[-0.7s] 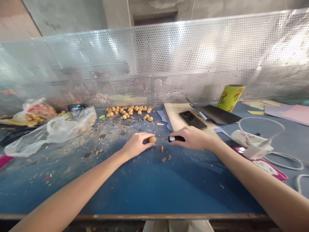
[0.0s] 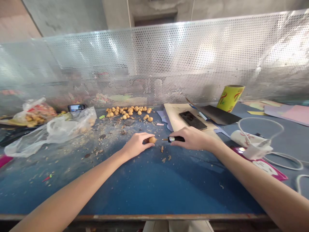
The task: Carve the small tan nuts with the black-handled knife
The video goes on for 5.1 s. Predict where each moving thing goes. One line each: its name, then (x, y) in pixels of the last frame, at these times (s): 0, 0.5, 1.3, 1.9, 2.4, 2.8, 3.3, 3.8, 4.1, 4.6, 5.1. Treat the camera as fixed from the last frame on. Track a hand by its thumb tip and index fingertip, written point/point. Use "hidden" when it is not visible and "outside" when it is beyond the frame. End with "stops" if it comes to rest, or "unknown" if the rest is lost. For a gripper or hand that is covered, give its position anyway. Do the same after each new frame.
small tan nut: (153, 140) (153, 140) (153, 140) (153, 140) (154, 140) (157, 142) (156, 154) (150, 148) (148, 145) (153, 143) (154, 145)
black-handled knife: (174, 139) (174, 138) (175, 140) (175, 140) (174, 141) (174, 141) (173, 141) (174, 134) (175, 140) (174, 148) (174, 150)
left hand: (155, 145)/(156, 136) (155, 144)/(156, 136) (155, 144)/(156, 136) (154, 143)/(157, 135) (154, 143)/(159, 136) (154, 142)/(159, 140) (159, 158)/(168, 149) (156, 152)/(153, 148) (155, 148)/(149, 145) (158, 147)/(156, 143) (157, 149)/(159, 144)
right hand: (172, 143)/(170, 139) (172, 142)/(170, 139) (173, 144)/(172, 143) (173, 145)/(171, 143) (172, 145)/(169, 143) (171, 145)/(169, 142) (170, 145)/(170, 143) (171, 136)/(172, 135) (172, 144)/(173, 144) (168, 150)/(173, 156) (168, 152)/(174, 157)

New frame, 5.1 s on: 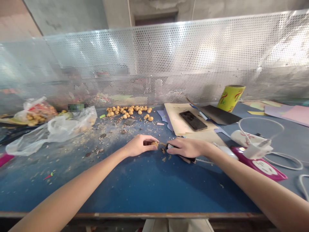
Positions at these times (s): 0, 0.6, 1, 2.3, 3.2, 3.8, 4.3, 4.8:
small tan nut: (154, 144) (155, 144) (155, 144) (152, 138) (152, 145) stops
black-handled knife: (174, 150) (174, 149) (174, 150) (188, 117) (174, 144) (173, 146) stops
left hand: (158, 149)/(159, 144) (158, 147)/(159, 143) (158, 147)/(159, 142) (152, 142)/(156, 136) (158, 150)/(150, 146) stops
right hand: (168, 151)/(174, 156) (169, 151)/(178, 156) (169, 151)/(179, 156) (186, 120)/(181, 113) (168, 146)/(178, 152) (166, 148)/(177, 153) stops

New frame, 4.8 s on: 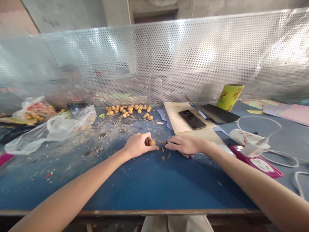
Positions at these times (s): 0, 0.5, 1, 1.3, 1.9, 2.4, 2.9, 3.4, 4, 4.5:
left hand: (159, 149)/(149, 144) (159, 149)/(149, 144) (159, 149)/(151, 144) (158, 146)/(155, 143) stops

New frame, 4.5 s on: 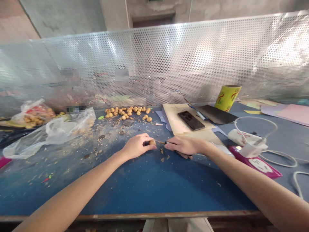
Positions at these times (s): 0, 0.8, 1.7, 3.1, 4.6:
black-handled knife: (171, 146) (175, 134) (173, 142) stops
right hand: (165, 147)/(175, 152) (171, 138)/(173, 139) (168, 147)/(173, 148) stops

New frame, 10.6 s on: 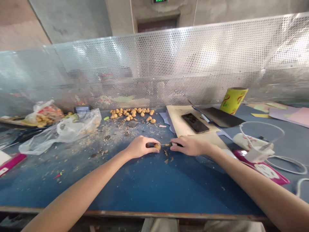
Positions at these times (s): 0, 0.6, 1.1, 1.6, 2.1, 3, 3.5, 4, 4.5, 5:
small tan nut: (158, 147) (157, 147) (157, 147) (157, 147) (157, 147) (154, 145) (155, 145) (154, 139) stops
black-handled knife: (176, 144) (176, 144) (176, 145) (177, 145) (177, 145) (176, 142) (176, 142) (176, 139) stops
left hand: (160, 151)/(159, 145) (159, 151)/(159, 145) (159, 152)/(159, 146) (159, 151)/(159, 145) (159, 152)/(159, 145) (159, 151)/(158, 145) (158, 149)/(159, 142) (157, 143)/(158, 136) (156, 142)/(157, 135) (157, 142)/(155, 135)
right hand: (171, 148)/(175, 150) (171, 148)/(176, 150) (171, 148)/(176, 151) (171, 148)/(177, 150) (172, 148)/(176, 150) (174, 147)/(170, 143) (173, 146)/(169, 143) (173, 142)/(169, 138) stops

